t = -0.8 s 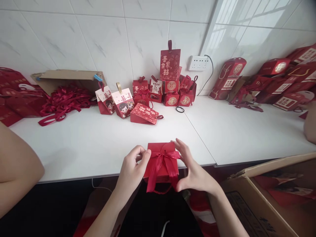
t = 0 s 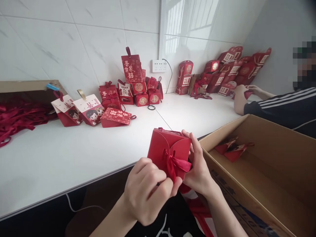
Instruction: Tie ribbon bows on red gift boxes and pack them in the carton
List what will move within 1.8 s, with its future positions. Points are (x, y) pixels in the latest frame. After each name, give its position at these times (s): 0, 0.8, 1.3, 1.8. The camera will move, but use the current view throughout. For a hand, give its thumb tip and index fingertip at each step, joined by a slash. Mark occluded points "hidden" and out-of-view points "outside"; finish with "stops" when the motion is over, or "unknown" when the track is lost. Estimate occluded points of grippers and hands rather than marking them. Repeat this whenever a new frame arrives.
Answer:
red gift box with ribbon bow: (169, 155) (274, 165) (283, 168) (275, 165)
left hand: (172, 176)/(171, 186) (208, 147)/(207, 147) (212, 153)/(213, 158) (212, 155)/(214, 159)
right hand: (170, 167)/(192, 134) outside/(256, 158) (276, 184)/(301, 161) (269, 179)/(296, 156)

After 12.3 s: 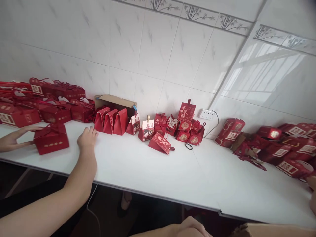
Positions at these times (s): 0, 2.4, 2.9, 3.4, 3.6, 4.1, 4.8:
red floral wedge-shaped gift box with loop tab: (160, 144) (160, 144) (160, 144) (160, 144) (160, 144) (165, 143) (180, 160)

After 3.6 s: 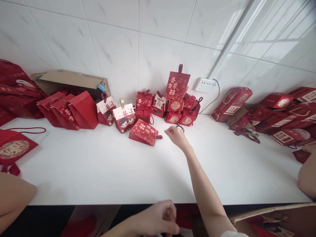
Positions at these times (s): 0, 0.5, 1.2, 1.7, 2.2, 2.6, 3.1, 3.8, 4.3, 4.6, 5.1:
red floral wedge-shaped gift box with loop tab: (144, 132) (149, 132) (162, 162) (170, 166) (166, 166) (166, 165) (167, 165) (168, 163) (188, 161) (186, 162) (185, 171)
left hand: (182, 225)/(174, 225) (150, 173)/(153, 184) (158, 171)/(160, 159) (173, 163)/(172, 152) (171, 151)/(167, 148) (167, 154)/(173, 150) (164, 156)/(174, 149) (164, 159)/(160, 138) (172, 179)/(165, 149) (178, 181)/(168, 149) (172, 189)/(164, 165)
right hand: (164, 130)/(165, 133) (160, 138)/(157, 137) (165, 174)/(169, 155) (173, 163)/(172, 160) (173, 162)/(169, 158) (173, 161)/(169, 159) (172, 160)/(171, 156) (179, 156)/(176, 157) (210, 161)/(209, 156) (205, 157)/(200, 152) (212, 161)/(205, 162)

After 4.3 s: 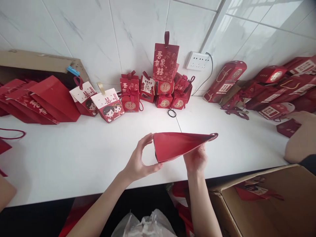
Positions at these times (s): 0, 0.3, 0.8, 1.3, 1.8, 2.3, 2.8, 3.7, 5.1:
red floral wedge-shaped gift box with loop tab: (178, 145) (176, 146) (175, 155) (174, 160) (174, 160) (175, 162) (175, 162) (167, 158) (166, 159)
left hand: (161, 164)/(152, 135) (166, 166)/(154, 135) (162, 173)/(154, 152) (169, 184)/(153, 161) (169, 185)/(153, 163) (172, 187)/(156, 164) (171, 189)/(156, 164) (167, 137)/(172, 136) (165, 136)/(172, 133)
right hand: (199, 142)/(199, 137) (195, 138)/(190, 134) (201, 142)/(194, 144) (190, 144)/(186, 137) (186, 144)/(190, 132) (191, 145)/(194, 130) (192, 147)/(189, 132) (177, 141)/(172, 139) (175, 141)/(170, 139)

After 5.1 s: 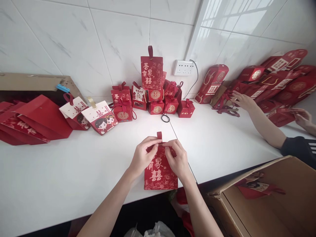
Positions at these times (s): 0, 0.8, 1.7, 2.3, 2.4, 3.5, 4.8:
red floral wedge-shaped gift box with loop tab: (160, 168) (159, 171) (176, 146) (164, 138) (164, 137) (208, 168) (215, 174)
left hand: (158, 144)/(165, 140) (156, 146)/(165, 143) (150, 150)/(150, 134) (162, 155)/(146, 128) (160, 153)/(145, 128) (208, 208)/(171, 148) (213, 214)/(179, 153)
right hand: (168, 147)/(163, 147) (166, 146)/(163, 146) (192, 140)/(190, 138) (182, 147)/(177, 143) (184, 146)/(179, 145) unknown

